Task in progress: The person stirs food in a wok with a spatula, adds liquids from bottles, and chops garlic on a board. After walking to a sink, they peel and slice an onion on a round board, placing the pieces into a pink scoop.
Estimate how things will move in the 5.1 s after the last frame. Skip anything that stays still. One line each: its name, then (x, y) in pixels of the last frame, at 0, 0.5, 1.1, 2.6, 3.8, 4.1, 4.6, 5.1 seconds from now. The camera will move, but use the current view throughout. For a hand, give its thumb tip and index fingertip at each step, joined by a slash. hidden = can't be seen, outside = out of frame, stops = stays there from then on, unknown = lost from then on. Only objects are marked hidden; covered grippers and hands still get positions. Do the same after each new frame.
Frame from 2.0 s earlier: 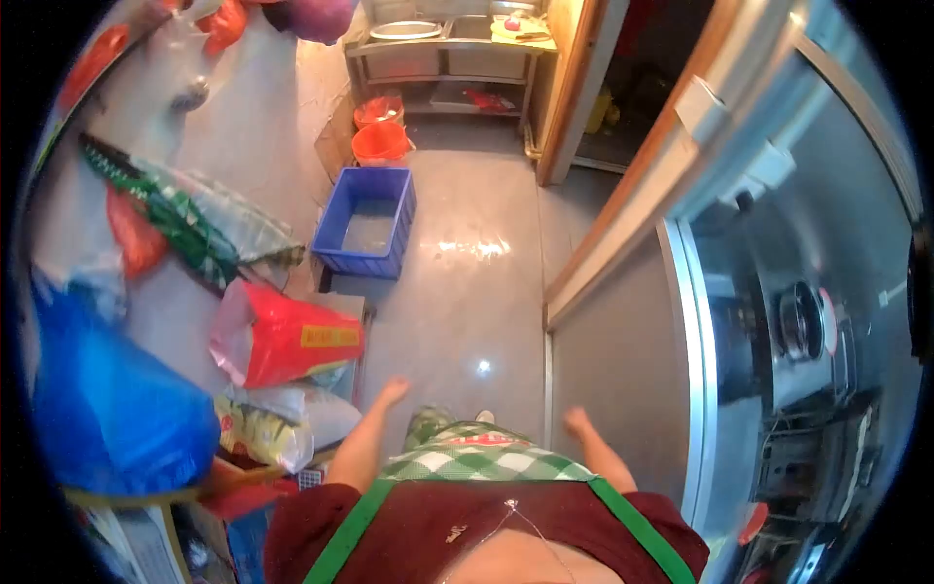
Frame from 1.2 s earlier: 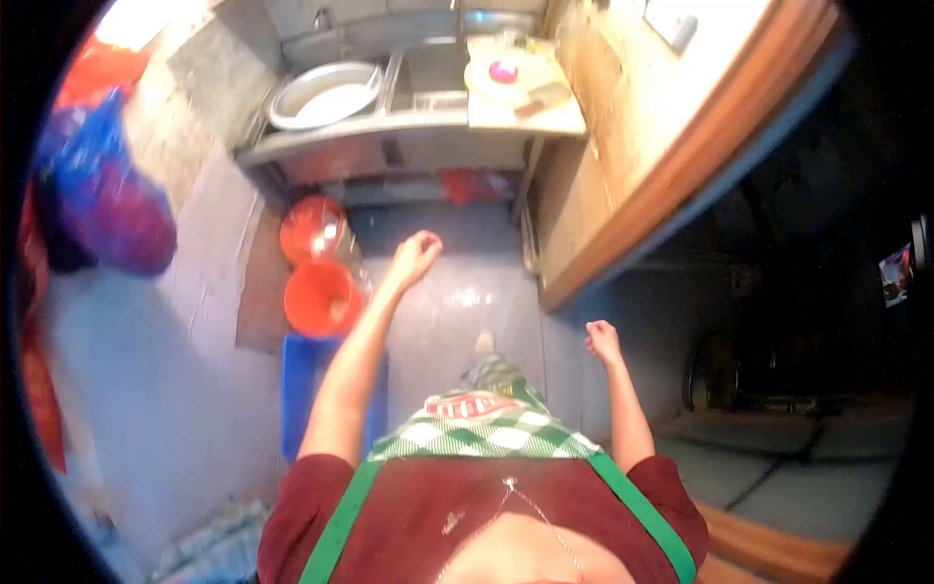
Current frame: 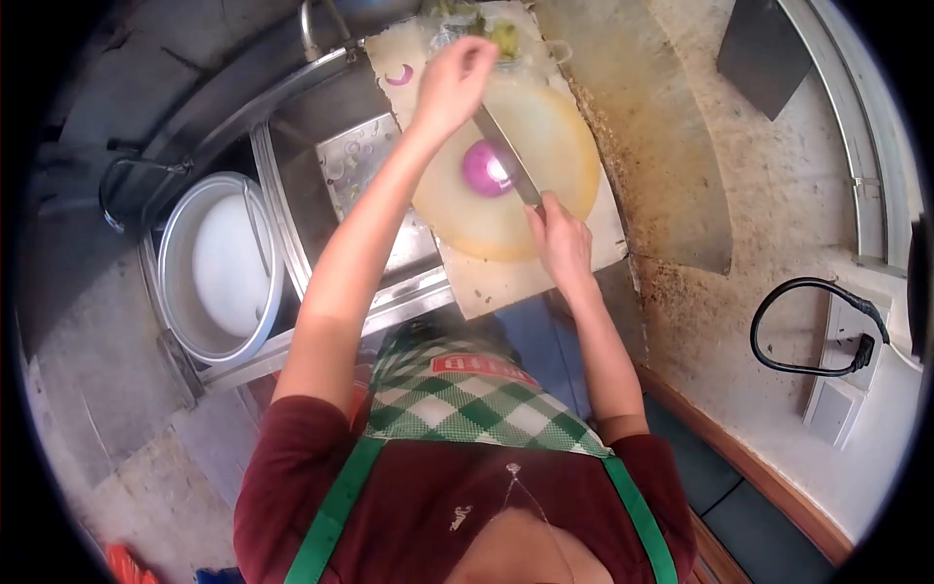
red onion: (489, 168) (489, 168) (481, 166) (473, 185) (481, 195) (482, 199) (496, 189) (514, 203)
cleaver with wooden handle: (509, 158) (514, 175) (505, 159) (539, 209) (547, 209) (560, 211) (576, 209) (576, 209)
left hand: (494, 55)/(488, 53) (529, 86)/(514, 80) (492, 163)/(466, 137) (472, 202)/(473, 167) (478, 198)/(477, 162) (476, 215)/(484, 172) (497, 199)/(499, 161) (500, 235)/(515, 171)
right hand: (532, 211)/(544, 209) (528, 209)/(539, 210) (529, 206)/(537, 207) (559, 249)/(562, 250) (570, 247)/(579, 244) (572, 252)/(595, 226) (513, 201)/(519, 151) (512, 255)/(535, 156)

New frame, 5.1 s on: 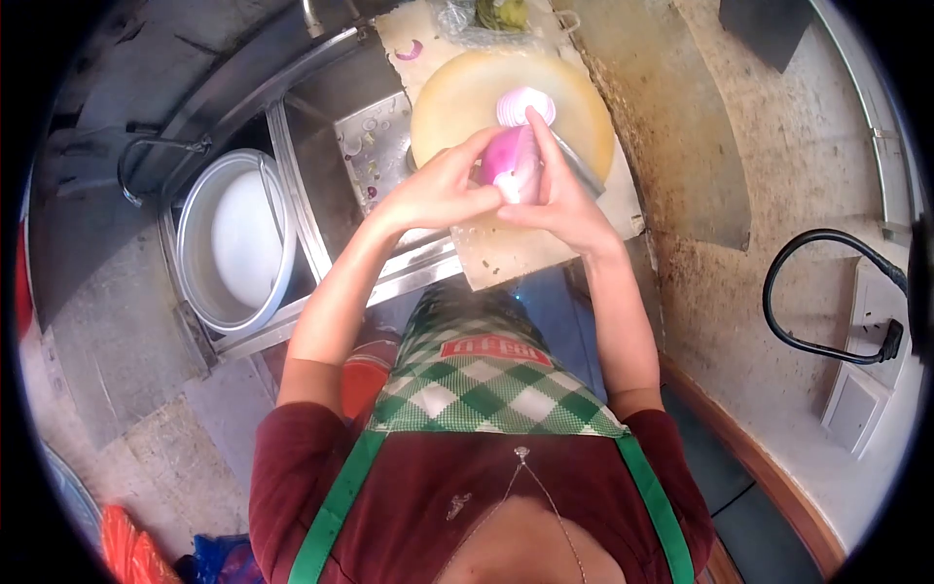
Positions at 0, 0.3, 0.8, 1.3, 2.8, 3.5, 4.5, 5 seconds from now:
red onion: (511, 164) (510, 163) (526, 177) (524, 179) (521, 176) (531, 185) (485, 161) (481, 170)
outer onion layer: hidden hidden hidden hidden (500, 145) (503, 153) (476, 72) (478, 72)
cleaver with wooden handle: (579, 169) (579, 169) (579, 169) (579, 169) (579, 169) (579, 169) (554, 163) (565, 208)
left hand: (491, 192)/(510, 130) (492, 197)/(506, 132) (485, 190)/(518, 130) (494, 186)/(518, 133) (514, 159)/(524, 139) (509, 177)/(518, 145) (471, 97)/(459, 69) (481, 190)/(487, 142)
right hand: (503, 212)/(530, 113) (507, 207)/(525, 114) (525, 218)/(539, 122) (528, 219)/(539, 125) (514, 204)/(521, 147) (517, 207)/(524, 159) (558, 192)/(575, 166) (586, 247)/(590, 243)

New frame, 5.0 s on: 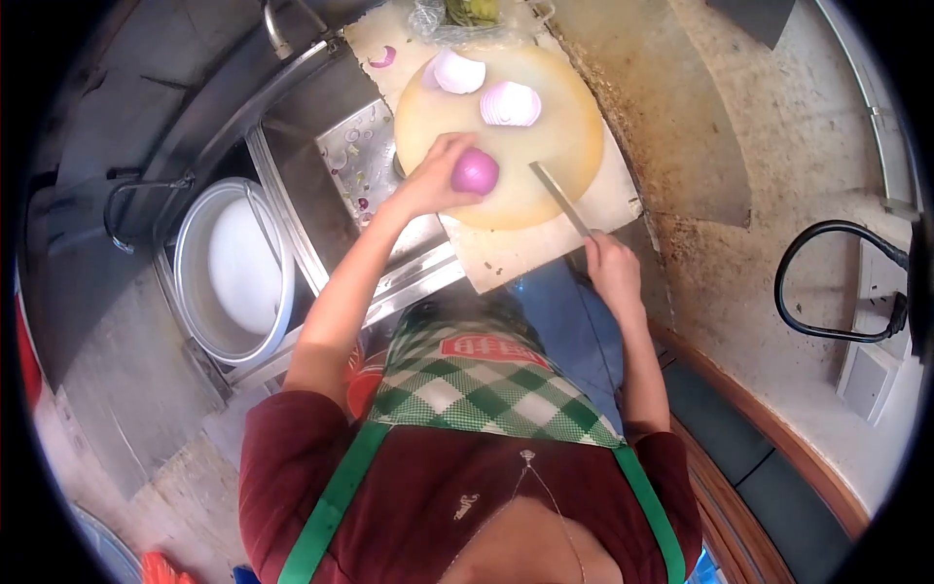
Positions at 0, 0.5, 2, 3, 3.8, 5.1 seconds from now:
red onion: (473, 172) (483, 172) (482, 170) (483, 164) (494, 179) (484, 169)
cleaver with wooden handle: (562, 201) (522, 167) (533, 172) (509, 167) (536, 190) (521, 171)
left hand: (475, 193)/(475, 143) (495, 190)/(463, 156) (494, 184)/(481, 150) (488, 187)/(480, 159) (502, 196)/(483, 157) (492, 187)/(476, 163)
right hand: (588, 239)/(591, 234) (554, 210)/(562, 214) (565, 209)/(574, 215) (548, 198)/(554, 202) (559, 234)/(568, 243) (551, 206)/(561, 210)

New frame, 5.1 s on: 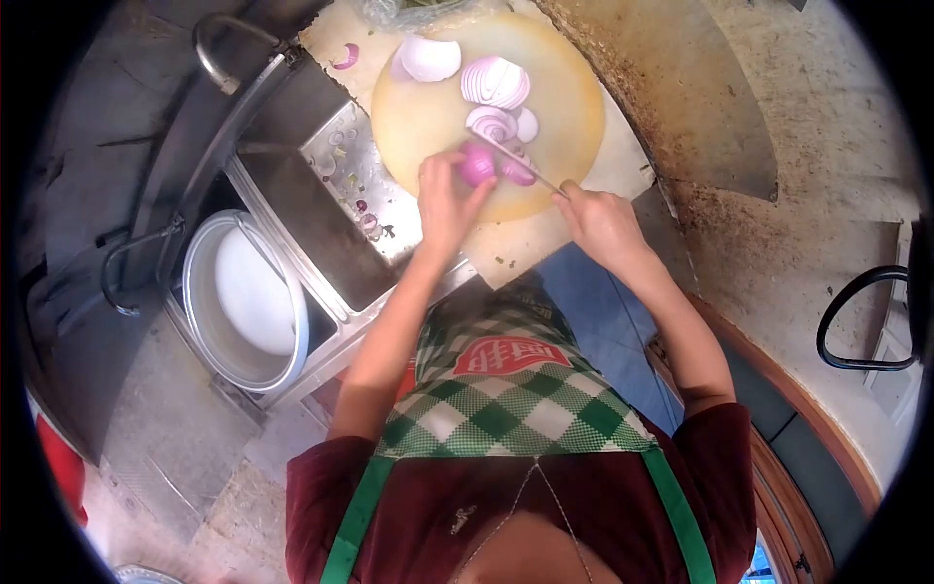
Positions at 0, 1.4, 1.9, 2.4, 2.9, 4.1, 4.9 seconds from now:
red onion: (477, 164) (459, 160) (455, 171) (462, 174) (462, 173) (491, 147) (506, 140)
cleaver with wooden handle: (518, 162) (464, 155) (496, 171) (483, 185) (504, 150) (588, 173) (523, 170)
left hand: (489, 182)/(467, 159) (464, 179)/(451, 164) (465, 186)/(449, 150) (457, 186)/(444, 171) (472, 186)/(458, 155) (473, 193)/(469, 160) (528, 149)/(500, 111)
right hand: (557, 198)/(569, 199) (497, 193)/(510, 199) (521, 220)/(535, 226) (516, 218)/(527, 224) (536, 195)/(550, 201) (595, 207)/(588, 223) (519, 187)/(512, 194)

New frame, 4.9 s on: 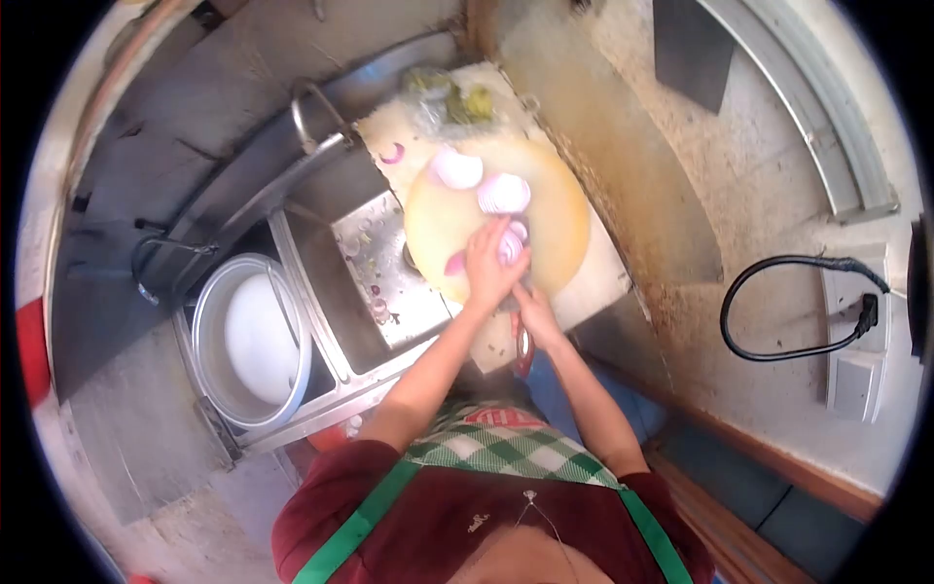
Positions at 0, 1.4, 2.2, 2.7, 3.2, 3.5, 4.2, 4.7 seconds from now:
red onion: (509, 244) (505, 256) (499, 255) (495, 257) (508, 261) (508, 259) (500, 257) (518, 282)
pink plastic scoop: hidden hidden (142, 206) (427, 182) (428, 158) stops
right hand: (515, 283)/(509, 289) (522, 295)/(521, 286) (521, 295)/(521, 292) (520, 296)/(522, 293) (524, 294)/(520, 294) (524, 292)/(521, 294) (541, 295)/(540, 292) (527, 298)/(522, 288)

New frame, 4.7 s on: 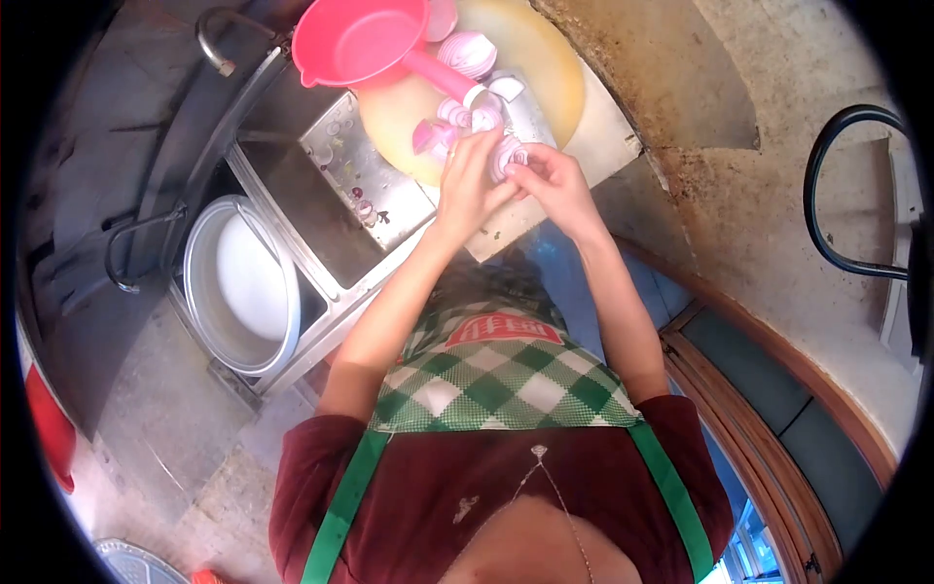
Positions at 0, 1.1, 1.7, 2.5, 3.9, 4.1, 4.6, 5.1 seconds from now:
red onion: (496, 150) (450, 123) (482, 112) (505, 140) (374, 44) (376, 45) (382, 39) (388, 48)
left hand: (515, 177)/(498, 129) (433, 103)/(436, 88) (484, 128)/(450, 95) (499, 141)/(497, 130) (367, 45)/(367, 31) (370, 34)/(374, 24) (364, 46)/(363, 42) (388, 20)/(382, 17)
right hand: (510, 169)/(504, 158) (524, 112)/(505, 102) (507, 118)/(518, 86) (515, 132)/(511, 117) (491, 86)/(488, 88) (490, 76)/(483, 84) (487, 71)/(477, 87) (432, 84)/(425, 83)

